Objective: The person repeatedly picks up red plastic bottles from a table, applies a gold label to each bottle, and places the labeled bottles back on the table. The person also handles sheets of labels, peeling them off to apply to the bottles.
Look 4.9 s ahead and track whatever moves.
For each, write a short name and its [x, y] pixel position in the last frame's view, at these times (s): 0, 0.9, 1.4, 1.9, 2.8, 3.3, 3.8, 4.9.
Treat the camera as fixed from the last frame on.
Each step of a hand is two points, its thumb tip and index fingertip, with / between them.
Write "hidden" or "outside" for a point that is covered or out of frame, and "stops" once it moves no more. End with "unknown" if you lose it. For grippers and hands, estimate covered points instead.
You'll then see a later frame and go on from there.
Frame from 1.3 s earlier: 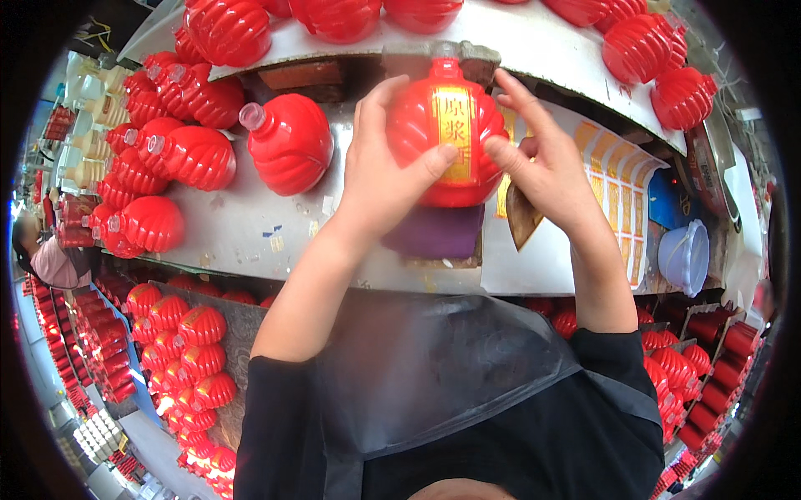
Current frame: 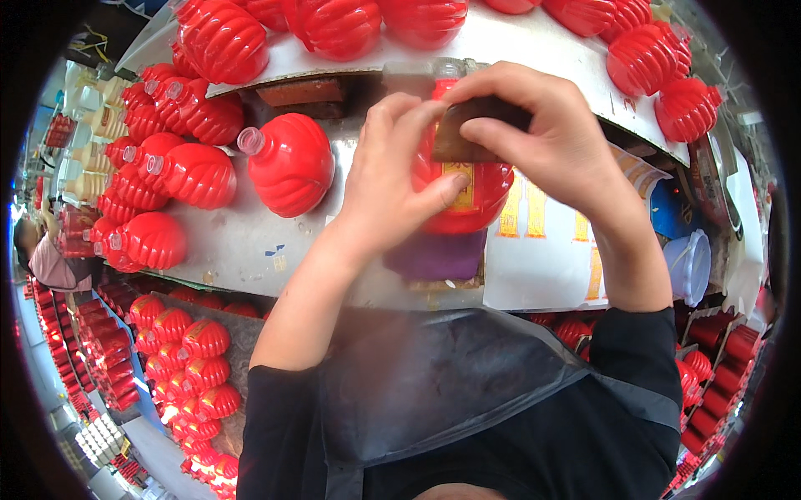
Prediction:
red ribbed bottle with gold label: [458, 169] [446, 161] [453, 164] [451, 165] [447, 168] [457, 182] [459, 189] [452, 184]
flat brown scraper: [473, 131] [474, 167] [482, 85] [490, 136] [475, 180] [491, 131] [468, 141] [490, 148]
left hand: [460, 179]/[435, 102] [421, 145]/[411, 93] [446, 113]/[427, 96] [432, 97]/[431, 97] [412, 102]/[424, 101] [459, 159]/[429, 110] [474, 187]/[428, 115] [425, 116]/[428, 107]
right hand: [477, 115]/[460, 88] [483, 170]/[478, 144] [482, 78]/[487, 53] [503, 150]/[502, 126] [489, 183]/[488, 156] [493, 126]/[492, 87] [483, 138]/[467, 102] [498, 137]/[503, 102]

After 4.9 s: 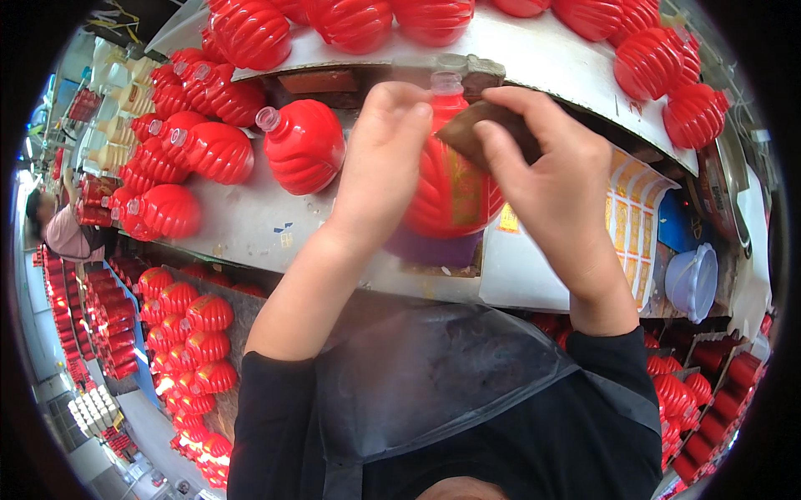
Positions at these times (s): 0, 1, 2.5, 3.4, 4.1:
red ribbed bottle with gold label: [451, 169] [235, 369] hidden hidden hidden
flat brown scraper: [483, 132] [486, 92] hidden [730, 195] [703, 272]
red ribbed bottle: [303, 146] [303, 146] hidden [718, 162] [639, 172]
left hand: [426, 104]/[431, 97] [209, 364]/[197, 359] [163, 378]/[161, 381] [308, 128]/[314, 117] [527, 232]/[581, 184]
right hand: [491, 123]/[496, 91] [472, 51]/[451, 55] unknown

